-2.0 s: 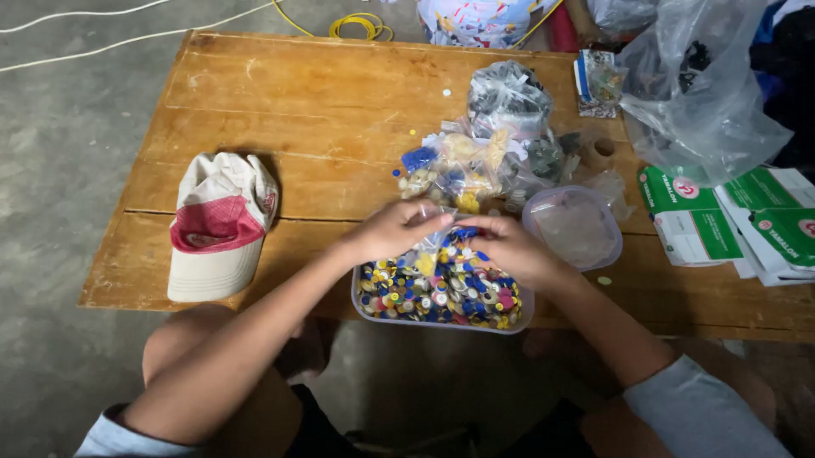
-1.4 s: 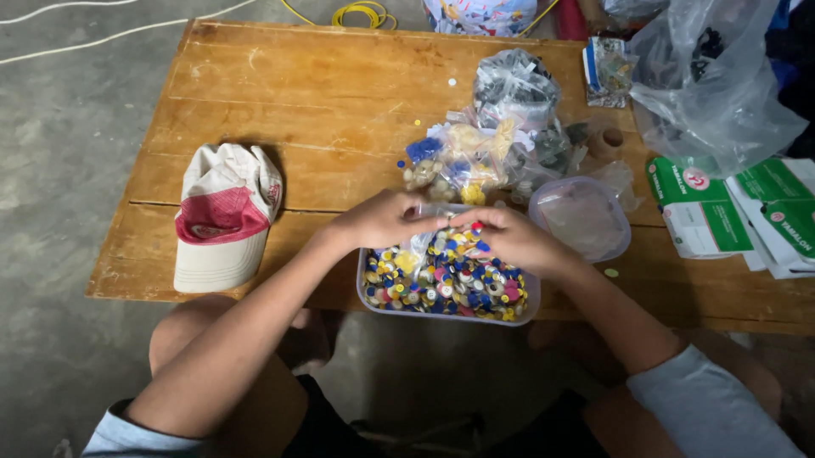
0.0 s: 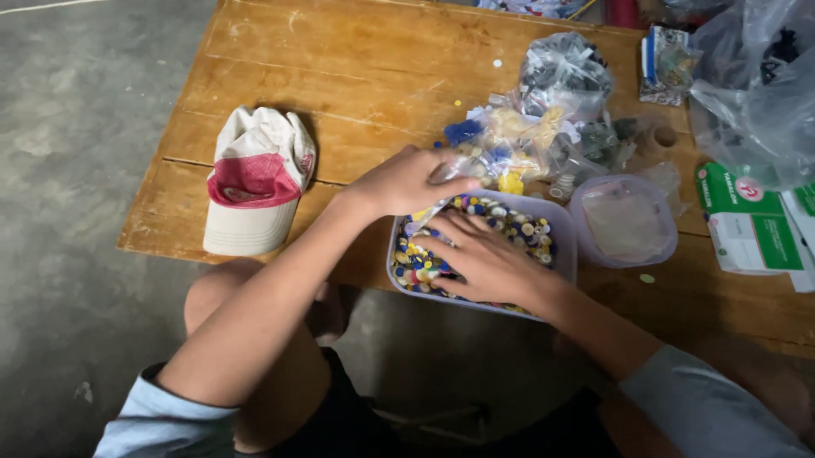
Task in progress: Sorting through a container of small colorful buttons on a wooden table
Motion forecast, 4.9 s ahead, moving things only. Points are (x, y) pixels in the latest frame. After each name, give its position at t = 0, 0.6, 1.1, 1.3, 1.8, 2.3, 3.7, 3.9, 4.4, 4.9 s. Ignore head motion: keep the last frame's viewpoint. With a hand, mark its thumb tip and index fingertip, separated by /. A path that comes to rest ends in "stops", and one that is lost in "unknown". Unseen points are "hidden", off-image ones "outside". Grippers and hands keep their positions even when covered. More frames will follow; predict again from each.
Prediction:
small clear plastic bag of yellow buttons: (439, 193) (459, 184) (458, 173) (483, 174) (456, 186) (444, 244) (446, 224) (445, 228) (447, 235) (448, 224)
left hand: (479, 184)/(456, 178) (482, 190)/(470, 183) (498, 173)/(480, 172) (513, 179)/(498, 179) (478, 188)/(468, 193) (441, 260)/(442, 244) (447, 231)/(448, 234) (449, 249)/(445, 232) (443, 252)/(442, 244) (458, 238)/(454, 232)
right hand: (436, 278)/(417, 241) (467, 266)/(456, 260) (468, 247)/(469, 237) (466, 239)/(474, 243) (473, 235)/(475, 224) (465, 257)/(462, 254) (477, 235)/(464, 234) (467, 269)/(462, 270) (465, 270)/(474, 278) (468, 267)/(486, 275)

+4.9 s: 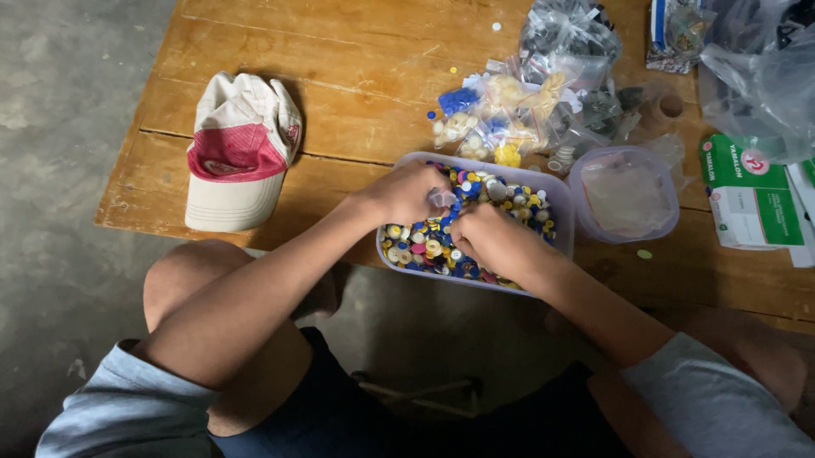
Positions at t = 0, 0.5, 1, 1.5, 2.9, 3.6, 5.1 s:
small clear plastic bag of yellow buttons: (441, 198) (443, 200) (442, 200) (444, 201) (441, 167) (439, 183) (436, 166)
few small yellow buttons: hidden hidden hidden hidden (469, 180) (482, 203) (469, 186)
left hand: (450, 213)/(446, 207) (450, 217)/(446, 212) (449, 216)/(445, 210) (451, 221)/(447, 214) (464, 178)/(471, 172) (444, 196)/(455, 187) (466, 176)/(467, 184)
right hand: (460, 243)/(479, 251) (459, 244)/(483, 249) (460, 245)/(473, 246) (463, 247)/(472, 251) (475, 180)/(475, 166) (462, 209)/(454, 204) (476, 182)/(472, 173)

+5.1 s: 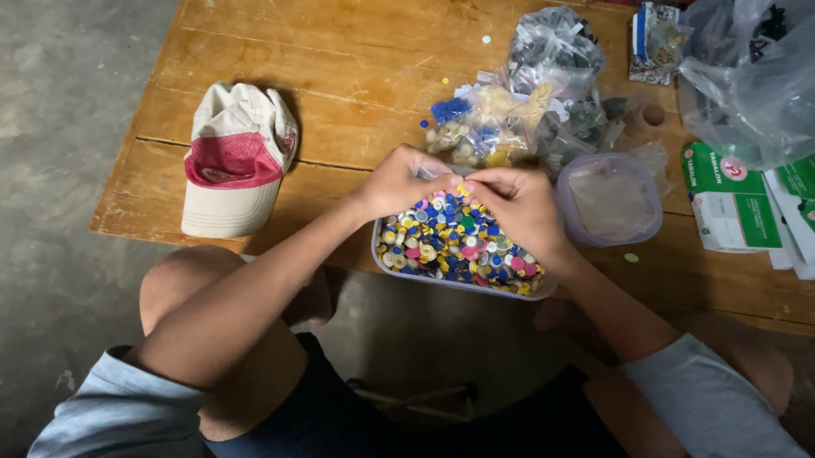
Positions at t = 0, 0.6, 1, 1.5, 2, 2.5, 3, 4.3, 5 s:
small clear plastic bag of yellow buttons: (430, 172) (444, 174) (457, 182) (456, 181) (457, 184) (461, 185) (474, 152) (442, 212) (439, 197)
few small yellow buttons: (462, 191) (487, 165) (477, 173) (470, 175) (465, 181) (461, 186) hidden hidden hidden
left hand: (459, 181)/(460, 188) (476, 186)/(475, 186) (486, 204)/(474, 198) (481, 203)/(469, 195) (477, 209)/(485, 181) (487, 209)/(490, 192) (495, 166)/(503, 146) (443, 238)/(436, 215) (450, 222)/(447, 210)
right hand: (468, 187)/(465, 178) (489, 161)/(487, 151) (478, 168)/(475, 161) (474, 174)/(472, 161) (484, 180)/(462, 173) (485, 173)/(472, 163) (523, 145)/(518, 135) (458, 237)/(459, 243) (453, 216)/(449, 213)

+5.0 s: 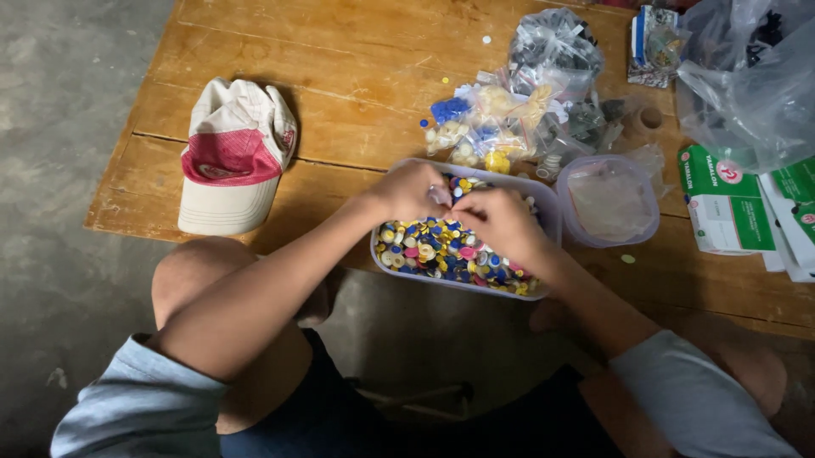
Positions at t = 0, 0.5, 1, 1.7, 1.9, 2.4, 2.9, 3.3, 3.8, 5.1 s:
small clear plastic bag of yellow buttons: (439, 195) (438, 182) (441, 177) (441, 211) (443, 214) (444, 213) (438, 212) (435, 208) (439, 179) (454, 191)
left hand: (451, 219)/(447, 208) (451, 204)/(454, 202) (460, 193)/(463, 186) (442, 223)/(439, 217) (442, 227)/(440, 218) (439, 227)/(436, 212) (437, 226)/(436, 213) (433, 223)/(433, 212) (456, 193)/(457, 189) (478, 214)/(474, 210)
right hand: (453, 214)/(450, 211) (459, 210)/(454, 199) (465, 192)/(462, 182) (467, 239)/(457, 243) (470, 236)/(464, 243) (465, 238)/(461, 240) (449, 232)/(453, 233) (457, 236)/(460, 235) (464, 194)/(463, 185) (460, 187)/(455, 179)

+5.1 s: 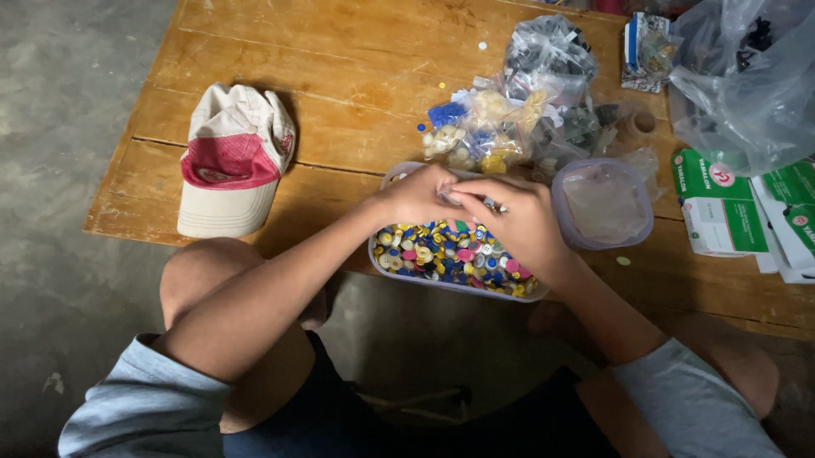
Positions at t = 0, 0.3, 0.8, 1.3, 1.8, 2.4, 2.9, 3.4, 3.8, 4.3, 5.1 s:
small clear plastic bag of yellow buttons: (450, 195) (445, 190) (459, 181) (461, 176) (456, 170) (451, 167) (460, 166) (439, 193) (439, 195) (451, 186) (450, 195)
left hand: (473, 218)/(469, 213) (466, 210)/(473, 207) (487, 200)/(479, 199) (480, 185)/(473, 190) (487, 184)/(485, 174) (466, 182)/(457, 168) (472, 187)/(453, 168) (447, 212)/(437, 204) (444, 220)/(433, 204) (457, 207)/(446, 186) (456, 216)/(457, 196)
right hand: (455, 191)/(450, 183) (462, 194)/(446, 180) (473, 177)/(467, 166) (478, 167)/(480, 177) (486, 163)/(479, 181) (486, 221)/(506, 218) (469, 200)/(458, 199) (470, 234)/(472, 228) (460, 229)/(459, 225) (483, 193)/(477, 186) (467, 195)/(466, 184)

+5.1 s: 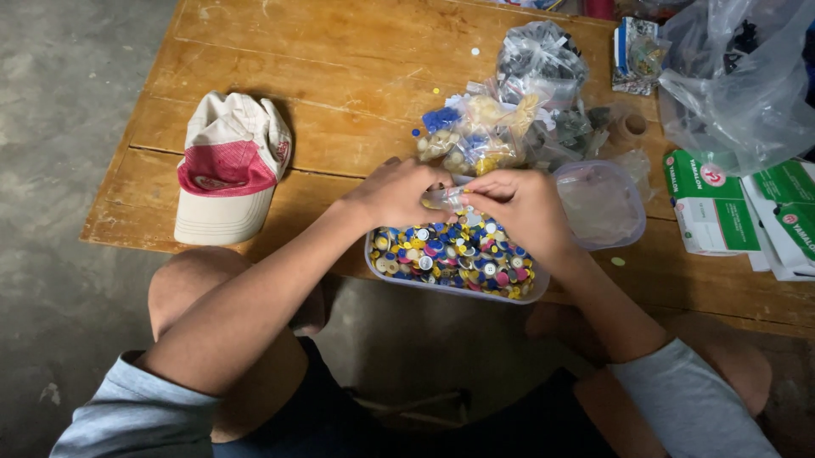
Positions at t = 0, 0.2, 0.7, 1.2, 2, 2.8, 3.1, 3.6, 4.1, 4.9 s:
small clear plastic bag of yellow buttons: (444, 198) (445, 198) (447, 194) (447, 168) (437, 169) (450, 184) (453, 186) (459, 185) (434, 144) (466, 162)
left hand: (450, 219)/(452, 199) (452, 220)/(454, 200) (457, 211)/(463, 187) (465, 161)/(472, 155) (441, 136)/(446, 137) (469, 173)/(473, 178) (473, 179)/(479, 179) (478, 189)/(485, 175) (443, 130)/(450, 126) (476, 177)/(465, 165)
right hand: (461, 198)/(460, 187) (465, 194)/(461, 184) (470, 191)/(467, 177) (503, 176)/(494, 166) (459, 212)/(454, 210) (486, 166)/(482, 150) (492, 157)/(490, 140) (485, 163)/(481, 151) (498, 186)/(486, 181) (467, 210)/(469, 211)

